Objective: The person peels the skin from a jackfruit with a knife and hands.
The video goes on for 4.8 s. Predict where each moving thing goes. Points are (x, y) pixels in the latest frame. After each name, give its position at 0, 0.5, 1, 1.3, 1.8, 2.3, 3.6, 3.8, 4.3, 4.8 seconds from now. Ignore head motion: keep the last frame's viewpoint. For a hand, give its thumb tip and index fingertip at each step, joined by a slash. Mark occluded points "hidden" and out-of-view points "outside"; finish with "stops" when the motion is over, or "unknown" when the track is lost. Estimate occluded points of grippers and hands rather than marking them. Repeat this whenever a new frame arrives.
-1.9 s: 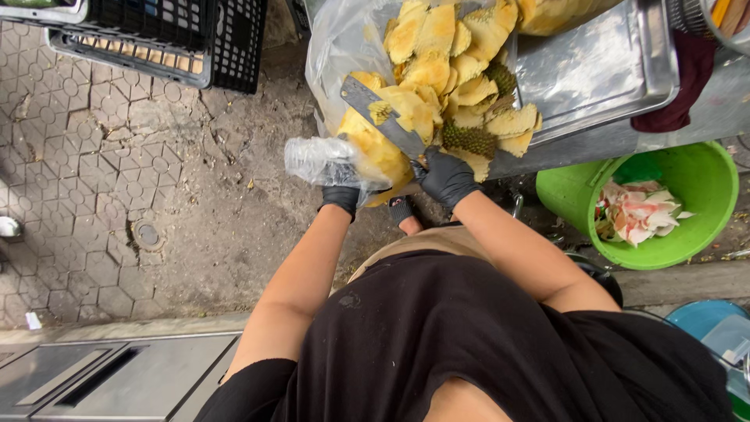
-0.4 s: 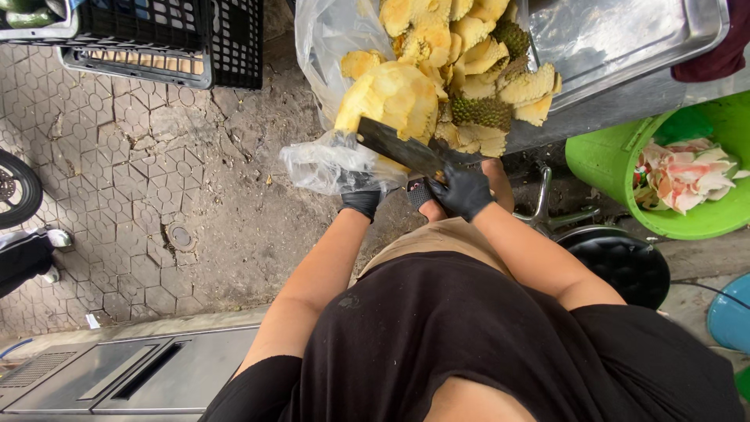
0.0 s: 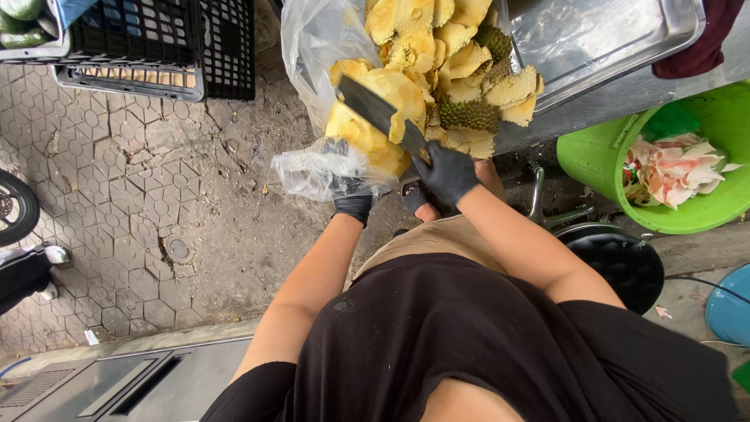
peeled jackfruit with orange patches: (375, 122) (381, 114) (385, 112) (384, 105) (376, 114) (375, 119) (392, 119) (401, 117) (427, 140) (460, 154)
large knife with wooden handle: (384, 118) (403, 169) (393, 162) (395, 150) (390, 129) (398, 104) (467, 2) stops
small clear plastic bag: (326, 171) (317, 161) (315, 157) (321, 157) (314, 164) (314, 165) (351, 187) (355, 183) (376, 195) (375, 209)
left hand: (370, 177)/(363, 167) (363, 175)/(354, 163) (378, 177)/(358, 152) (359, 169)/(355, 164) (355, 168)/(351, 161) (360, 165)/(350, 150) (338, 160)/(346, 165) (348, 159)/(356, 157) (369, 168)/(374, 157) (392, 195)/(397, 182)
right hand: (417, 160)/(431, 155) (430, 199)/(436, 187) (417, 191)/(425, 157) (418, 184)/(426, 150) (419, 167)/(426, 144) (422, 156)/(431, 154) (395, 53)/(394, 54) (392, 51)/(397, 59) (450, 71)/(436, 71) (531, 54)/(489, 75)

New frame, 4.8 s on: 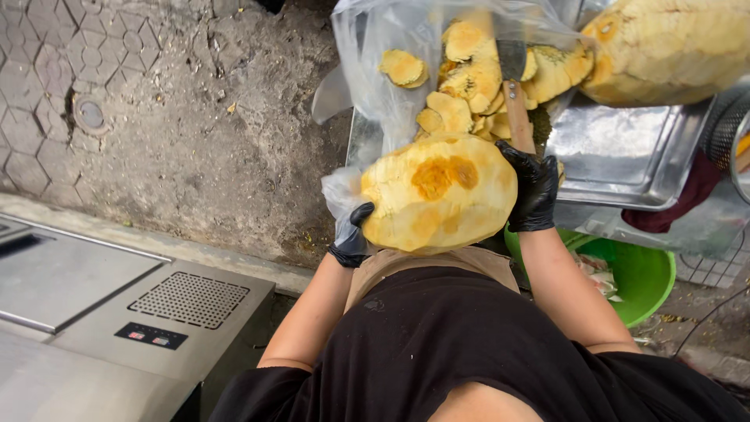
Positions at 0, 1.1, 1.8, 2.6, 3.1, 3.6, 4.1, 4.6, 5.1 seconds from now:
peeled jackfruit with orange patches: (439, 193) (668, 164) (641, 183) stops
large knife with wooden handle: (513, 82) (513, 82) (513, 82) (513, 82) (513, 82) (513, 82) (534, 103) (496, 139) (554, 168)
small clear plastic bag: (343, 202) (544, 142) (420, 123) (412, 140) (431, 71) hidden hidden hidden hidden
large clear plastic bag: (410, 59) (410, 59) (410, 59) (514, 90) (521, 79) (485, 56) (469, 50) (480, 62) (466, 72)
pile of jackfruit peels: (486, 88) (486, 88) (519, 130) (509, 133) (515, 128) (505, 125) (527, 150) stops
left hand: (366, 198)/(375, 188) (581, 137)/(582, 142) (431, 101)/(442, 100) (405, 96)/(421, 106) (421, 74)/(426, 74) (430, 106)/(441, 86) (458, 112)/(451, 84) (441, 116)/(448, 119) (388, 147)/(384, 148)
right hand: (544, 153)/(503, 148) outside/(736, 137) (596, 200)/(602, 183) (525, 176)/(526, 179) (493, 122)/(478, 122) (523, 125)/(529, 120) (548, 154)/(559, 138) (519, 191)/(525, 164) (573, 239)/(592, 208)

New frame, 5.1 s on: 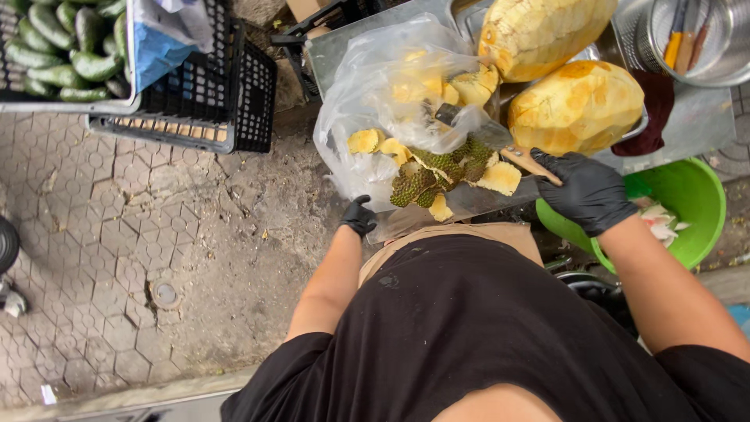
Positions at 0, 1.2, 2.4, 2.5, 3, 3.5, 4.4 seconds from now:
large knife with wooden handle: (492, 137) (630, 204) (520, 204) (510, 184) (491, 179) (492, 148) (492, 148)
large clear plastic bag: (387, 105) (413, 64) (397, 121) (406, 123) (416, 117) (414, 111) (394, 116)
pile of jackfruit peels: (439, 147) (455, 122) (401, 108) (402, 106) (421, 91) (418, 85) (384, 76)
left hand: (367, 192)/(366, 196) (438, 187)/(463, 150) (331, 101)/(354, 99) (350, 104)/(360, 121) (439, 169)/(415, 123) (412, 166)/(420, 134) (329, 106)/(330, 120)
right hand: (537, 183)/(534, 150) (668, 273)/(674, 240) (544, 251)/(556, 237) (519, 226)/(536, 213) (495, 217)/(509, 208) (449, 188)/(471, 168) (415, 101)/(411, 90)

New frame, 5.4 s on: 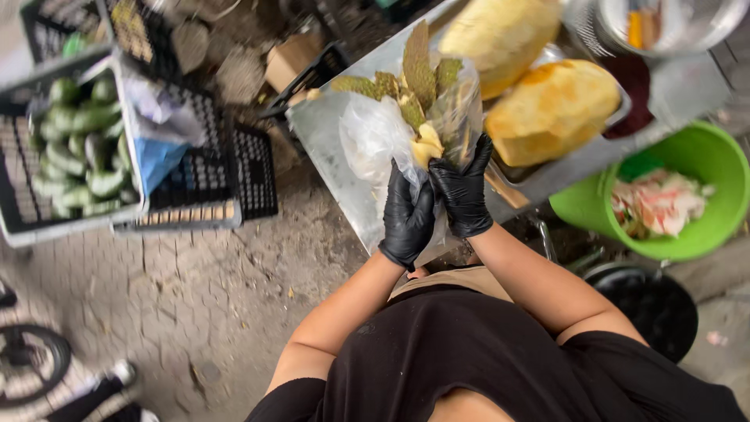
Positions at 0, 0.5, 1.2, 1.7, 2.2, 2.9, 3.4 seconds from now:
large clear plastic bag: (410, 129) outside outside stops
pile of jackfruit peels: (422, 103) outside outside stops
left hand: (428, 189)/(405, 157) outside outside (743, 189)/outside outside outside (726, 234)/outside
right hand: (436, 169)/(484, 137) outside outside (727, 141)/(701, 135) outside outside outside

